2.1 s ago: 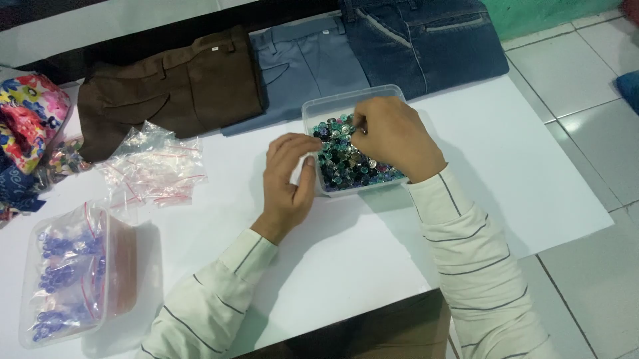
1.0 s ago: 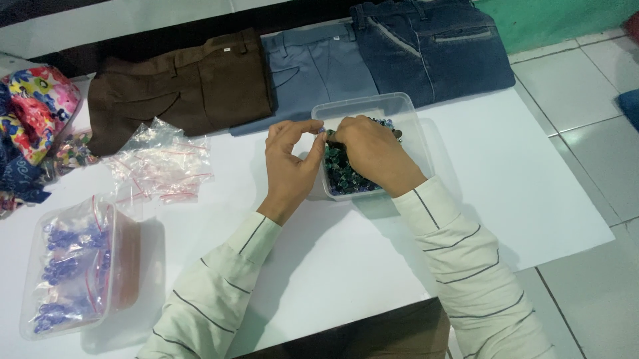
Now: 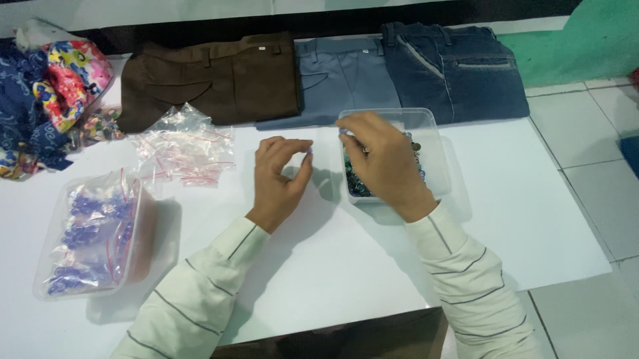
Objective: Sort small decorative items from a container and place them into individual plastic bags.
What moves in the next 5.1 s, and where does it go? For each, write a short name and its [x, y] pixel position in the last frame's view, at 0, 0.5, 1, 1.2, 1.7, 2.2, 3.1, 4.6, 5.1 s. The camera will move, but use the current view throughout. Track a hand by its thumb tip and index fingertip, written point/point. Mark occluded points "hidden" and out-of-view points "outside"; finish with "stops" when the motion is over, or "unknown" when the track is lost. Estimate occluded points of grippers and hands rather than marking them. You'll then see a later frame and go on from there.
small purple button: [309, 151] [295, 161] [283, 170] [282, 169] [279, 170] stops
small purple button: [343, 132] [313, 152] [289, 168] [289, 169] stops
small purple button: hidden hidden hidden hidden hidden hidden hidden [354, 140] [340, 142]
small purple button: hidden hidden hidden hidden hidden hidden hidden [374, 138] [346, 138]
left hand: [309, 154]/[313, 143] [272, 182]/[276, 169] [274, 179]/[276, 164] [275, 180]/[277, 167] [282, 171]/[291, 157] [353, 147]/[370, 132] [353, 151]/[364, 139] [357, 143]/[360, 133] [339, 148]/[344, 137]
right hand: [343, 134]/[333, 124] [279, 179]/[276, 181] [285, 175]/[283, 165] [286, 176]/[283, 168] [285, 167]/[280, 158] [418, 144]/[418, 156] [380, 139]/[379, 130] [376, 144]/[376, 140] [348, 142]/[340, 136]

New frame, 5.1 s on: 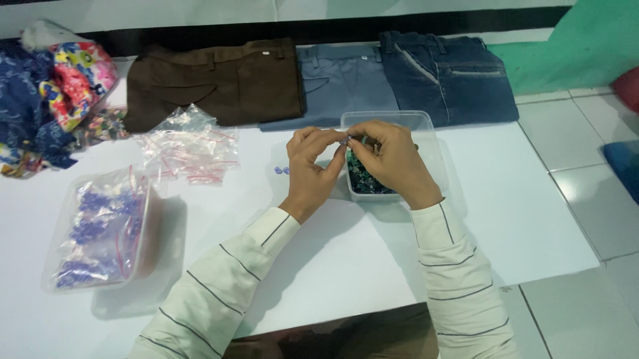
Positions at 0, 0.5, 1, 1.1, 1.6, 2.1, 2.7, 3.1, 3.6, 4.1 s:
small purple button: [342, 142] [274, 171] [279, 180] stops
small purple button: [349, 138] [281, 172] [287, 179] stops
left hand: [343, 147]/[348, 136] [270, 181]/[271, 170] [276, 189]/[275, 176] [274, 188]/[275, 178] [271, 184]/[270, 172] [277, 185]/[273, 169] [270, 192]/[268, 174] [286, 223]/[286, 207] [323, 216]/[337, 200] [339, 162]/[355, 150]
right hand: [352, 141]/[345, 135] [281, 186]/[279, 182] [286, 184]/[285, 175] [289, 184]/[286, 178] [288, 181]/[287, 171] [289, 183]/[289, 172] [293, 194]/[291, 187] [299, 222]/[295, 214] [340, 227]/[331, 214] [401, 170]/[402, 176]

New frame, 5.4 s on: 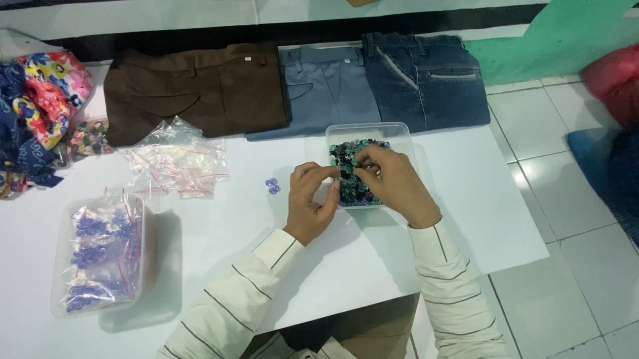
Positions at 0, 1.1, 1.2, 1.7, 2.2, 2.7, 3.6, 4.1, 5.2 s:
small purple button: hidden hidden [356, 171] [347, 179] [341, 176] [337, 179] [308, 193] [269, 199] [268, 197]
small purple button: hidden hidden hidden hidden hidden hidden [327, 170] [276, 196] [277, 195]
left hand: [335, 181]/[342, 168] [336, 188]/[344, 181] [337, 187]/[344, 179] [342, 188]/[347, 176] [340, 183]/[340, 174] [336, 182]/[340, 176] [308, 197]/[308, 189] [270, 208]/[271, 202] [267, 204]/[264, 195]
right hand: [357, 171]/[352, 160] [364, 173]/[362, 171] [362, 173]/[359, 169] [349, 177]/[344, 181] [351, 176]/[345, 172] [350, 169]/[347, 161] [327, 175]/[325, 169] [277, 203]/[277, 200] [279, 200]/[280, 195]

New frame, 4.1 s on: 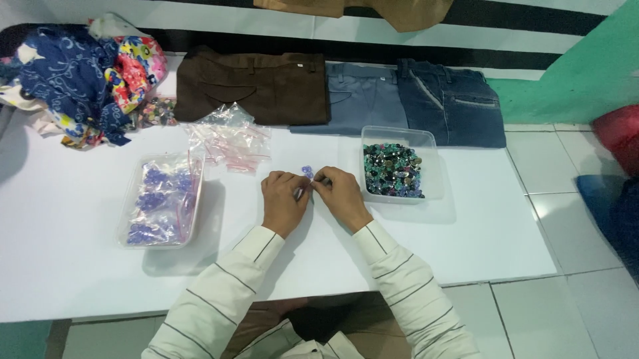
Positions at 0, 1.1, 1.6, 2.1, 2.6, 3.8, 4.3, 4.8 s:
small purple button: hidden hidden hidden hidden hidden [382, 156] [380, 156] [339, 170]
small purple button: hidden hidden hidden hidden hidden hidden [388, 153] [354, 157]
left hand: [307, 189]/[308, 184] [304, 185]/[303, 177] [319, 218]/[318, 206] [382, 169]/[403, 166] [375, 169]/[388, 166] [381, 159]/[384, 154] [378, 160]/[383, 151] [337, 172]/[340, 165]
right hand: [315, 184]/[315, 182] [316, 182]/[317, 178] [329, 228]/[331, 228] [417, 185]/[409, 181] [396, 175]/[390, 173] [389, 175]/[384, 174] [390, 158]/[390, 149] [356, 162]/[351, 155]

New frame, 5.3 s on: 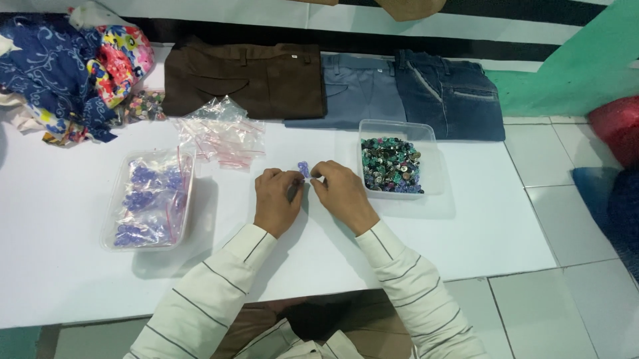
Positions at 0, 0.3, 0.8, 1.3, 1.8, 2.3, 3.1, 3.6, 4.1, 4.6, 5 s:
small clear zip bag: hidden hidden hidden hidden [238, 148] [238, 148] [257, 145] [258, 143] [283, 154] [298, 151] [296, 153]
left hand: [300, 187]/[302, 180] [299, 188]/[300, 181] [299, 187]/[297, 180] [298, 184]/[298, 178] [300, 184]/[298, 175] [278, 171]/[272, 152] [243, 151]/[250, 141] [248, 142]/[251, 138] [245, 140]/[249, 131] [311, 164]/[305, 125] [309, 164]/[303, 129]
right hand: [316, 181]/[311, 177] [308, 186]/[310, 181] [311, 188]/[311, 181] [311, 184]/[309, 177] [310, 183]/[310, 172] [309, 184]/[312, 166] [317, 175]/[318, 161] [276, 160]/[275, 150] [295, 145]/[291, 145] [308, 140]/[304, 139] [304, 141]/[299, 140]

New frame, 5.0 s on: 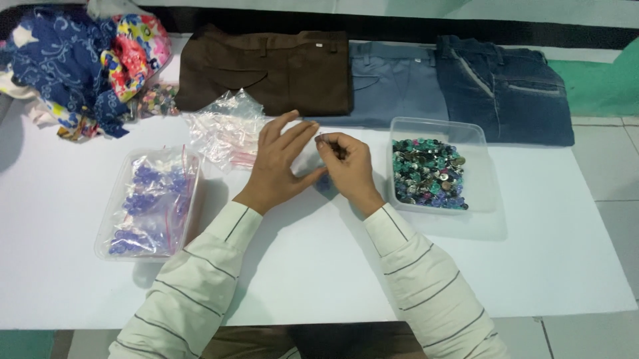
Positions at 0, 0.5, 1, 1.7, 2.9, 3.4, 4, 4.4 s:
small clear zip bag: [310, 155] [308, 156] [306, 159] [307, 162] [302, 154] stops
left hand: [325, 168]/[319, 127] [325, 166]/[316, 137] [326, 171]/[313, 148] [322, 170]/[314, 151] [317, 160]/[296, 156] stops
right hand: [320, 141]/[314, 140] [324, 140]/[315, 145] [315, 149]/[309, 144] [315, 150]/[312, 148] [327, 139]/[328, 136] [334, 141]/[323, 131] [326, 175]/[316, 168] [320, 142]/[316, 133]

